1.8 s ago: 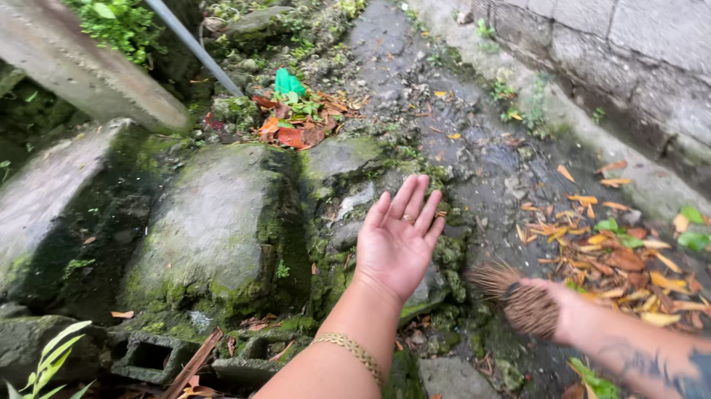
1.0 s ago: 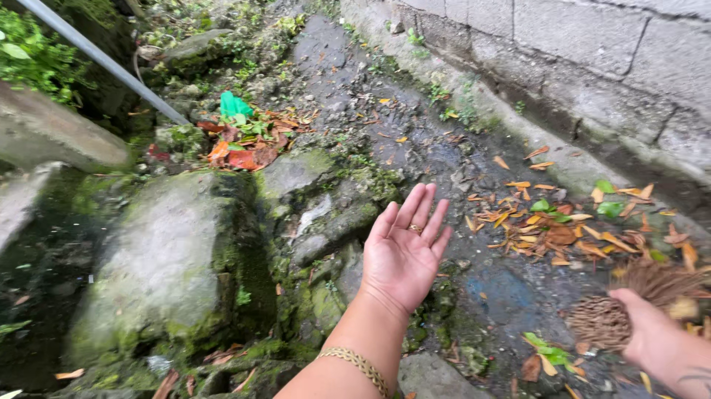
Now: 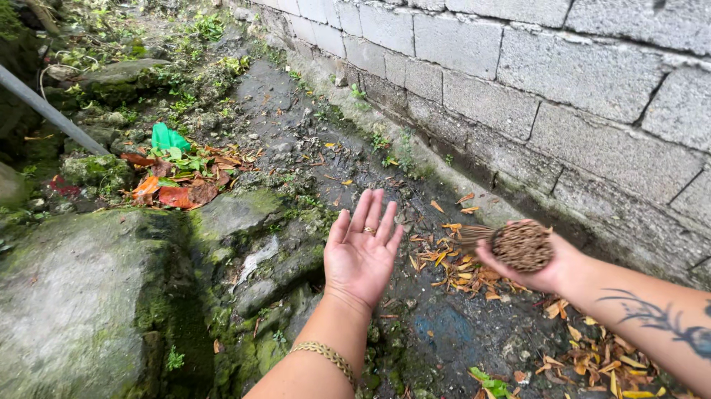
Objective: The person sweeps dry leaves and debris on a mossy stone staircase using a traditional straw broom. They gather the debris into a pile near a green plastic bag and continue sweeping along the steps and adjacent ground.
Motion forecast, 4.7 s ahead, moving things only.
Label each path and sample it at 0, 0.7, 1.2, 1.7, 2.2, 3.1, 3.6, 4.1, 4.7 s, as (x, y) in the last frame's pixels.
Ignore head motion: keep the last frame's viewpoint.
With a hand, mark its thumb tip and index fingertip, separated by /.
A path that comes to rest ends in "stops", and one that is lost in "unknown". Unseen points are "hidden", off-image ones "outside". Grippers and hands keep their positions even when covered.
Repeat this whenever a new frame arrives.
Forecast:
straw hand broom: (509, 244) (411, 229) (439, 230) (396, 176) (436, 154) (434, 189) (476, 215) (481, 242) (533, 283)
pile of dry yellow leaves: (472, 264) (472, 264) (490, 207) (435, 136) (451, 124) (636, 331) stops
left hand: (345, 210)/(370, 189) (306, 174)/(324, 161) (348, 127)/(366, 118) (350, 81)/(370, 76) (361, 78)/(382, 75) (372, 76)/(394, 74) (393, 73)/(416, 74) (431, 71)/(456, 71) (458, 78)/(487, 80)
right hand: (518, 229)/(500, 237) (419, 217)/(412, 223) (447, 217)/(441, 221) (398, 160)/(395, 164) (435, 143)/(429, 145) (445, 180)/(440, 183) (494, 207)/(485, 213) (493, 242)/(482, 254) (543, 280)/(535, 294)

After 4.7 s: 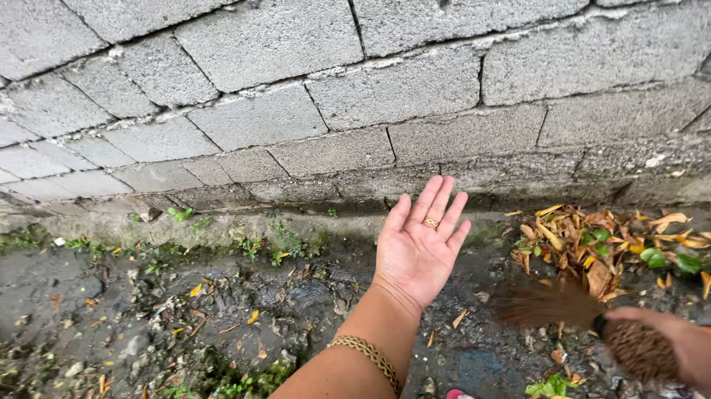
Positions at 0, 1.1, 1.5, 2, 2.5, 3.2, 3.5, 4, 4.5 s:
straw hand broom: (598, 325) outside outside outside outside outside outside outside (603, 382)
left hand: (406, 196)/(442, 176) (602, 130)/(644, 117) (616, 74)/(659, 56) outside outside outside outside outside (692, 18)/outside
right hand: (610, 318)/(608, 333) outside outside outside outside outside outside outside (601, 358)/(567, 360)

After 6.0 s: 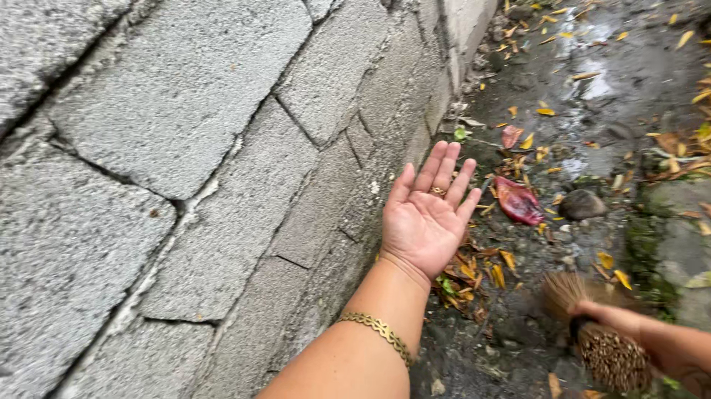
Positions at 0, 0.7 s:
straw hand broom: (589, 330) (533, 264)
left hand: (411, 166)/(443, 143) (352, 162)/(381, 135)
right hand: (593, 316)/(595, 340) (516, 320)/(522, 342)

